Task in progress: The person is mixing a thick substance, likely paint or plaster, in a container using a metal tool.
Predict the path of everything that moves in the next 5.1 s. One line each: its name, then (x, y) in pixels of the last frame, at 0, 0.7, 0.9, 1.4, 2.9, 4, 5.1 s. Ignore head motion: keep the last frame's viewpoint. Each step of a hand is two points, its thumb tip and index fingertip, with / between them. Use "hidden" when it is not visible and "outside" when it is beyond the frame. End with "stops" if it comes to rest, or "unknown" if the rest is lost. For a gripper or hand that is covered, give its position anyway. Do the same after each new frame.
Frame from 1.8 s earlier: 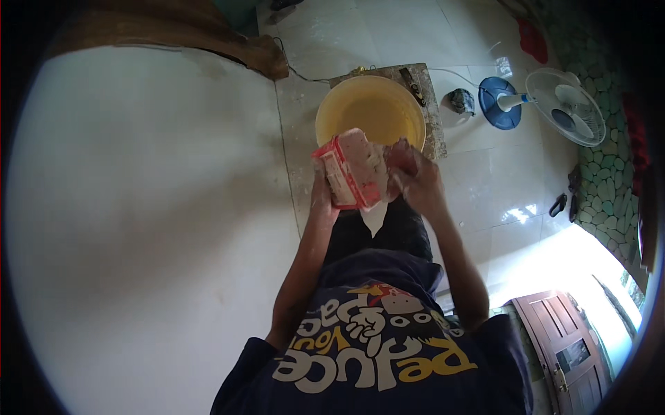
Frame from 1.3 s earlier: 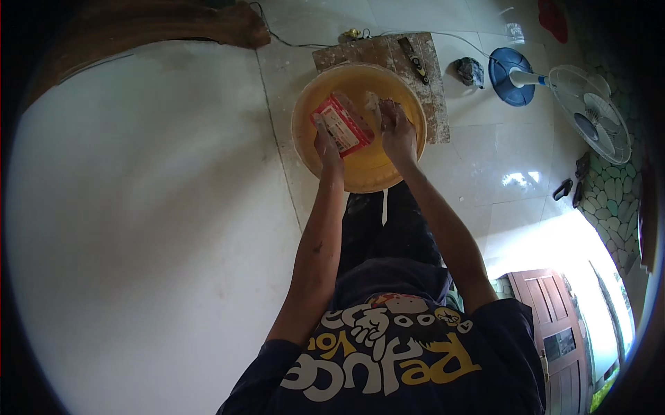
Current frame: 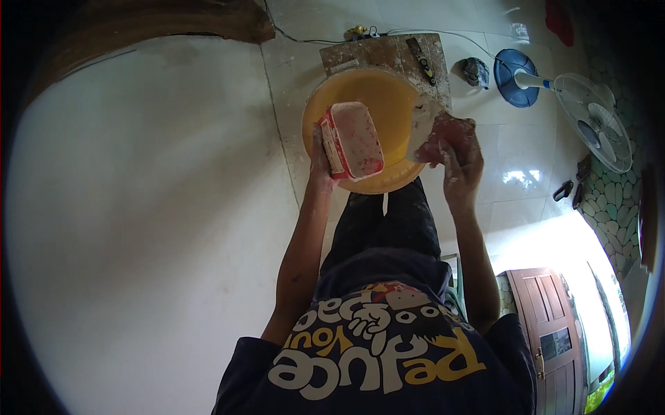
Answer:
red plastic tub: (352, 141) (342, 145) (349, 150) (350, 152) (338, 171) (352, 188) (359, 179)
flat reddish plaster scraper: (439, 133) (444, 171) (451, 173) (454, 175) (451, 191) (395, 229) (406, 224)
left hand: (311, 126)/(339, 116) (294, 134)/(328, 117) (303, 133)/(334, 121) (313, 134)/(340, 132) (267, 153)/(315, 125) (282, 166)/(331, 131) (290, 150)/(336, 119)
right hand: (445, 143)/(448, 127) (446, 185)/(452, 167) (451, 187)/(458, 167) (456, 187)/(465, 167) (474, 209)/(459, 201) (390, 234)/(405, 227) (423, 237)/(430, 231)

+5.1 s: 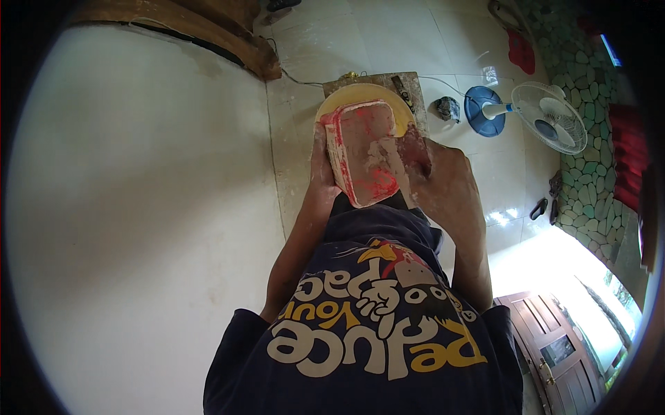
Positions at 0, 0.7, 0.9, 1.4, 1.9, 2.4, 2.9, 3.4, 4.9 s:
red plastic tub: (363, 153) (350, 158) (349, 163) (340, 160) (358, 161) (367, 156) (369, 155) (378, 156) (375, 155)
flat reddish plaster scraper: (405, 158) (421, 183) (420, 189) (430, 178) (397, 185) (410, 164) (421, 156) (402, 175) (391, 153)
left hand: (314, 125)/(347, 109) (307, 136)/(345, 120) (311, 141)/(345, 127) (293, 134)/(328, 120) (318, 126)/(347, 123) (326, 119)/(354, 116) (329, 120)/(355, 117) (342, 120)/(369, 121) (340, 120)/(371, 114)
right hand: (419, 164)/(423, 163) (435, 186)/(431, 178) (436, 191)/(432, 182) (443, 183)/(441, 173) (412, 186)/(405, 172) (414, 164)/(427, 167) (431, 157)/(436, 144) (407, 171)/(415, 172) (399, 160)/(410, 142)

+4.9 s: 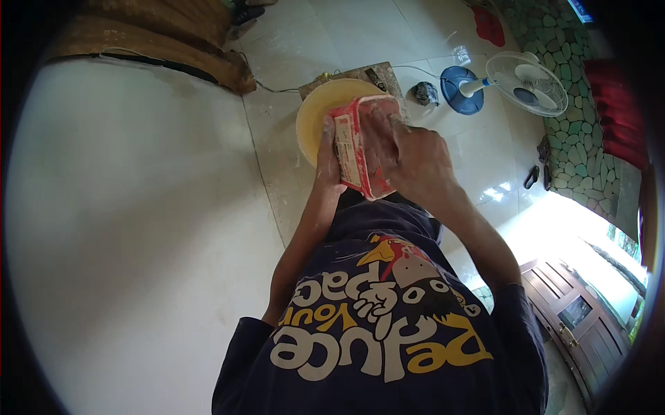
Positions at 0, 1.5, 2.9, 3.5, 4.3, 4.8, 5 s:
red plastic tub: (363, 146) (347, 148) (330, 158) (358, 148) (356, 135) (346, 143) (338, 151)
flat reddish plaster scraper: (379, 140) (361, 155) (430, 119) (400, 118) stops
black-handled metal putty knife: (376, 80) (376, 80) (376, 80) (376, 80) (399, 85) (398, 157) (381, 165)
left hand: (322, 117)/(352, 107) (307, 123)/(340, 110) (297, 141)/(321, 128) (343, 130)/(360, 127) (321, 134)/(327, 123) (294, 147)/(316, 119) (289, 160)/(313, 130)
right hand: (388, 147)/(395, 127) (377, 164)/(382, 160) (435, 131)/(434, 126) (391, 123)/(395, 121) (404, 97)/(402, 97) (416, 172)/(404, 145) (394, 179)/(389, 157)

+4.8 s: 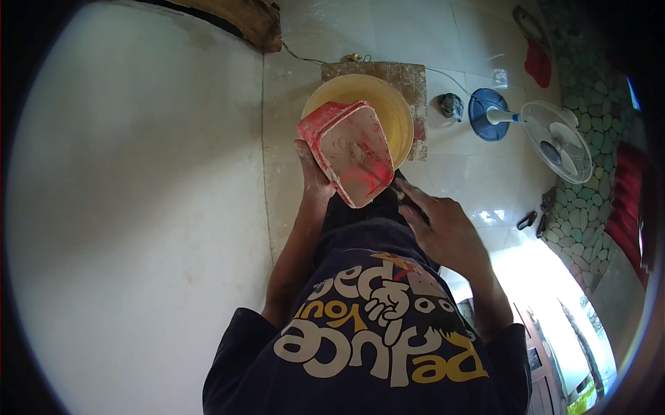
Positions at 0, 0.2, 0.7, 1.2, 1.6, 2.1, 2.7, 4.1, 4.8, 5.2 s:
red plastic tub: (348, 153) (338, 158) (324, 156) (329, 147) (343, 149) (355, 146) (356, 137) (360, 137) (364, 141) (369, 135)
black-handled metal putty knife: (396, 191) (370, 197) (364, 204) (353, 206) (365, 197) (367, 189) (380, 184) (386, 177) (392, 181) (385, 169)
left hand: (292, 144)/(325, 116) (284, 156)/(319, 127) (273, 150)/(309, 123) (272, 134)/(313, 108) (285, 131)/(328, 109) (300, 129)/(339, 106) (297, 120)/(340, 96) (307, 113)/(347, 93) (307, 114)/(354, 94) (310, 110)/(356, 93)
right hand: (409, 212)/(407, 179) (384, 211)/(387, 185) (382, 212)/(385, 203) (383, 221)/(381, 192) (395, 211)/(390, 187) (386, 205)/(388, 183) (394, 216)/(397, 194) (403, 197)/(403, 173) (408, 198)/(410, 174) (404, 188)/(408, 158)

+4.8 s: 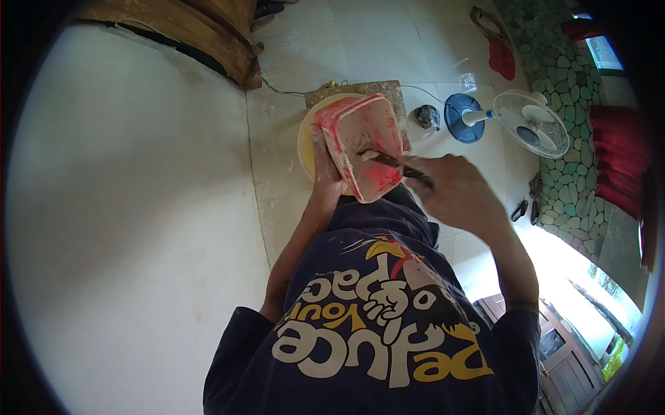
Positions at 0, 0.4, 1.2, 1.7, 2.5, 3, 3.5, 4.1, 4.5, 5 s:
black-handled metal putty knife: (397, 165) (389, 154) (379, 179) (390, 173) (401, 176) (398, 175) (403, 178) (413, 164) (411, 165) (399, 172)
left hand: (307, 127)/(345, 107) (310, 124)/(347, 106) (297, 124)/(332, 104) (300, 133)/(330, 113) (317, 132)/(349, 115) (321, 130)/(351, 115) (319, 128)/(351, 110) (321, 125)/(349, 109) (321, 125)/(351, 110) (316, 128)/(343, 109)
right hand: (411, 186)/(408, 166) (406, 177)/(404, 151) (391, 191)/(389, 172) (399, 192)/(394, 170) (415, 200)/(411, 176) (415, 191)/(410, 172) (419, 192)/(412, 172) (419, 185)/(414, 163) (425, 180)/(423, 164) (408, 186)/(405, 166)

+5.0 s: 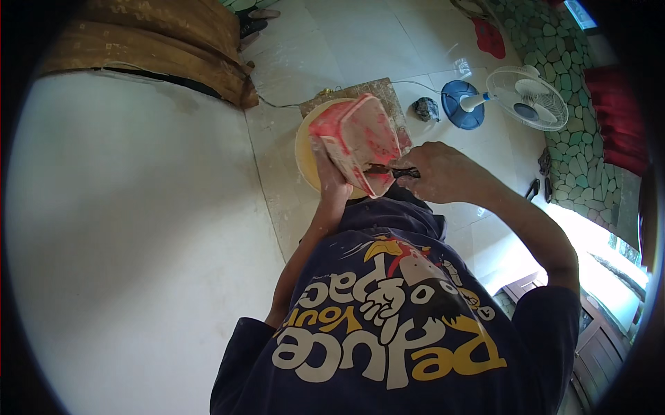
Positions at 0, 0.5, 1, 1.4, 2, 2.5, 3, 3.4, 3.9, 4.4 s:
black-handled metal putty knife: (392, 170) (393, 154) (389, 171) (395, 175) (398, 157) (394, 157) (389, 157) (385, 147) (382, 145) (396, 121)
right hand: (402, 183)/(398, 163) (403, 172)/(396, 158) (403, 188)/(399, 166) (411, 186)/(406, 167) (412, 175)/(407, 152) (407, 172)/(400, 148) (399, 172)/(398, 157) (397, 165)/(397, 147) (406, 175)/(409, 161) (425, 152)/(422, 143)

